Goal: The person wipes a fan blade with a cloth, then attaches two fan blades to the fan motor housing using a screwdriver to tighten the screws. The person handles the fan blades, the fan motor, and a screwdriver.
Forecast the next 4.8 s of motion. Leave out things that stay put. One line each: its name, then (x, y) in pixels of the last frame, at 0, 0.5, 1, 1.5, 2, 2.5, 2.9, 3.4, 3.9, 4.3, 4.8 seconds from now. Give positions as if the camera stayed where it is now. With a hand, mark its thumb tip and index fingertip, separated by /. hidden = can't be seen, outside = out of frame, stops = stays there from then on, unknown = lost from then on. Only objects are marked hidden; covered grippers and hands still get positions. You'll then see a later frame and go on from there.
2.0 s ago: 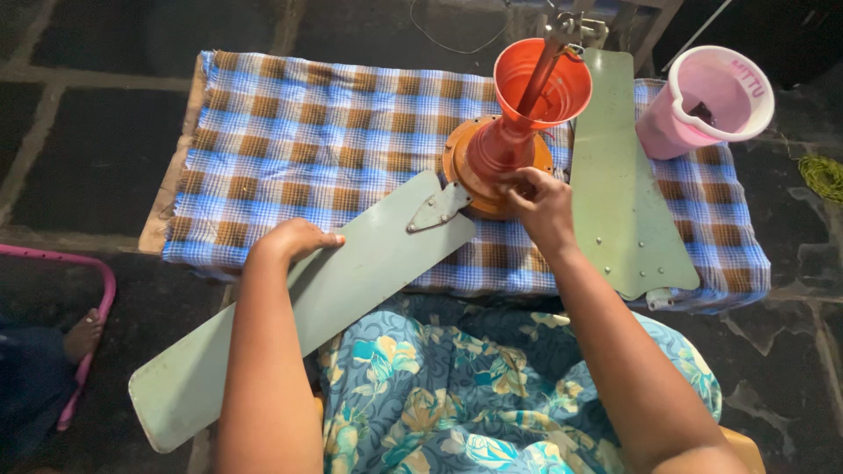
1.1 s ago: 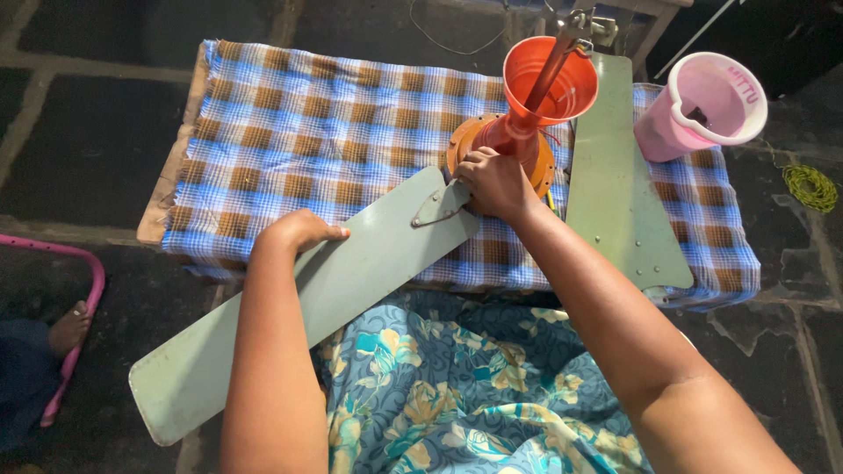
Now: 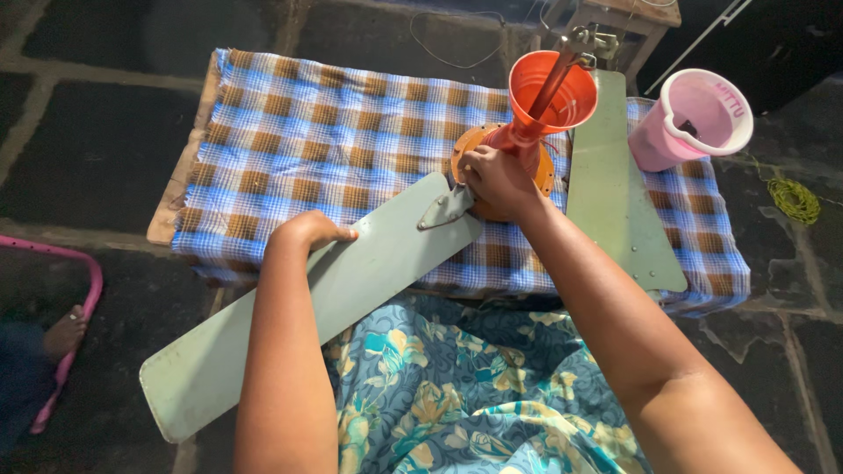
right hand: (464, 175)/(464, 169) (469, 184)/(466, 178) (481, 207)/(478, 196) (475, 205)/(474, 199) (472, 201)/(485, 191) (478, 206)/(481, 197) (478, 202)/(477, 191) (480, 204)/(478, 198) (479, 199)/(473, 191) stops

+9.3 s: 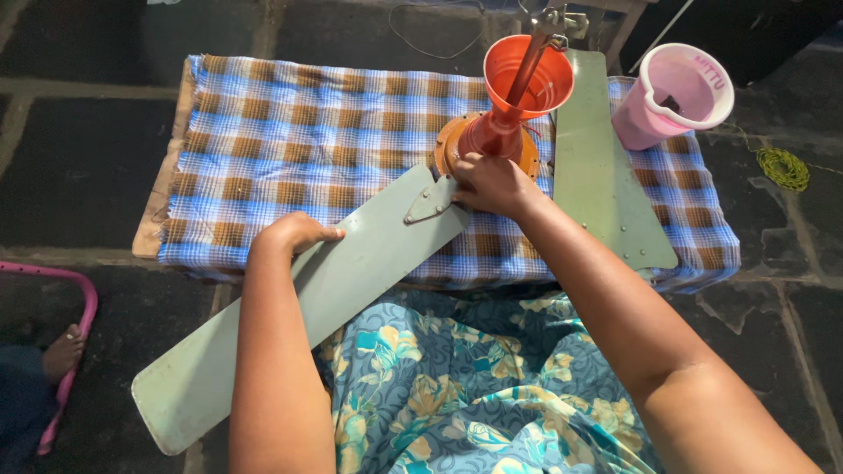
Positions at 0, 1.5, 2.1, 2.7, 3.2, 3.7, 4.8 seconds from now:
right hand: (460, 193)/(462, 178) (550, 157)/(552, 150) (562, 159)/(557, 150) (459, 187)/(453, 179) (450, 174)/(445, 171) (449, 173)/(443, 171) (449, 170)/(443, 163)

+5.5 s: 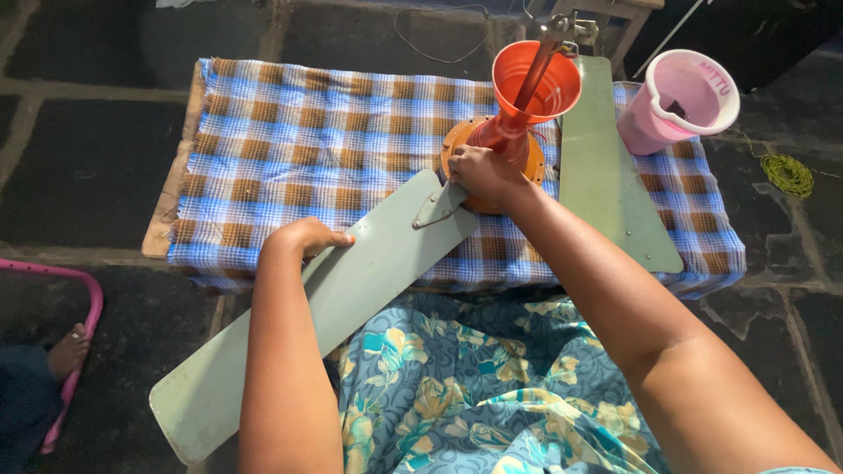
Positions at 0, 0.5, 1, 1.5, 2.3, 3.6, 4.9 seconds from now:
right hand: (463, 179)/(462, 175) (463, 183)/(460, 178) (473, 194)/(466, 186) (467, 189)/(456, 183) (459, 176)/(455, 173) (458, 180)/(464, 174) (466, 186)/(458, 181)

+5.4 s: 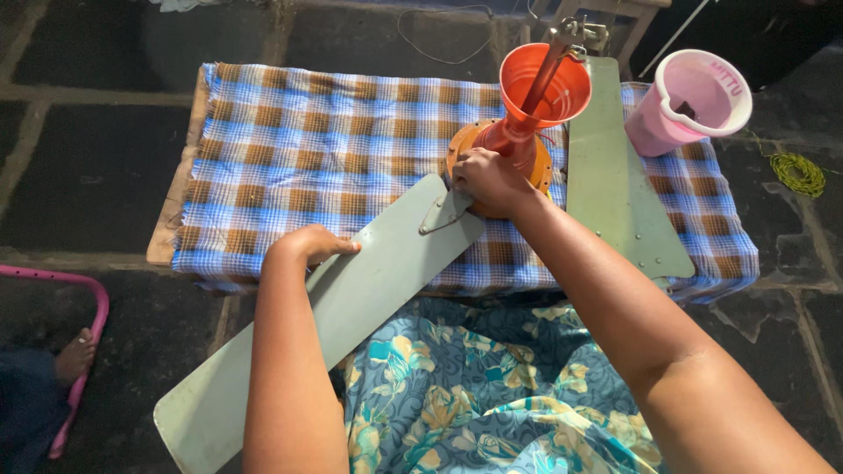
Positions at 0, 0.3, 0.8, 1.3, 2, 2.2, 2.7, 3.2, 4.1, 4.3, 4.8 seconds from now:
right hand: (468, 189)/(460, 183) (467, 190)/(464, 183) (467, 187)/(460, 176) (472, 195)/(459, 186) (470, 191)/(459, 179) (467, 189)/(457, 180) (468, 190)/(459, 178) (467, 195)/(459, 176) (473, 201)/(474, 187) (471, 204)/(475, 195) (470, 201)/(474, 186)

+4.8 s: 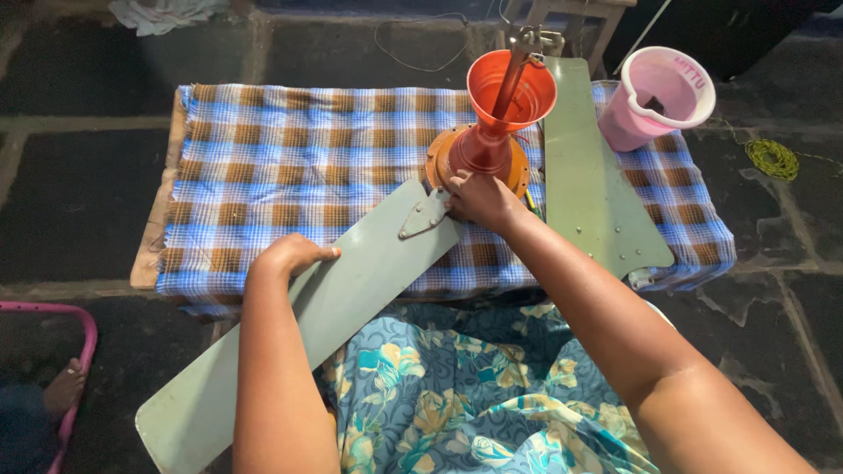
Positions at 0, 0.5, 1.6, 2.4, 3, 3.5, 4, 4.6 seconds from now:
grey-green fan blade: (308, 324) (309, 314) (318, 274) (337, 329) (378, 341) (380, 339) (313, 268) (310, 272)
green-handled screwdriver: (531, 203) (531, 203) (531, 203) (531, 203) (531, 203) (530, 215) (538, 198) (579, 189)
left hand: (341, 255)/(315, 259) (338, 252)/(316, 258) (361, 211)/(355, 196) (424, 296)/(426, 275) (447, 336)/(454, 316) (490, 280)/(504, 258) (436, 182)/(424, 159) (442, 183)/(427, 174)
right hand: (448, 203)/(452, 189) (498, 191)/(507, 187) (519, 218)/(526, 203) (558, 258)/(566, 231) (550, 272)/(549, 241) (555, 253)/(557, 227) (543, 220)/(539, 205) (600, 188)/(581, 171)

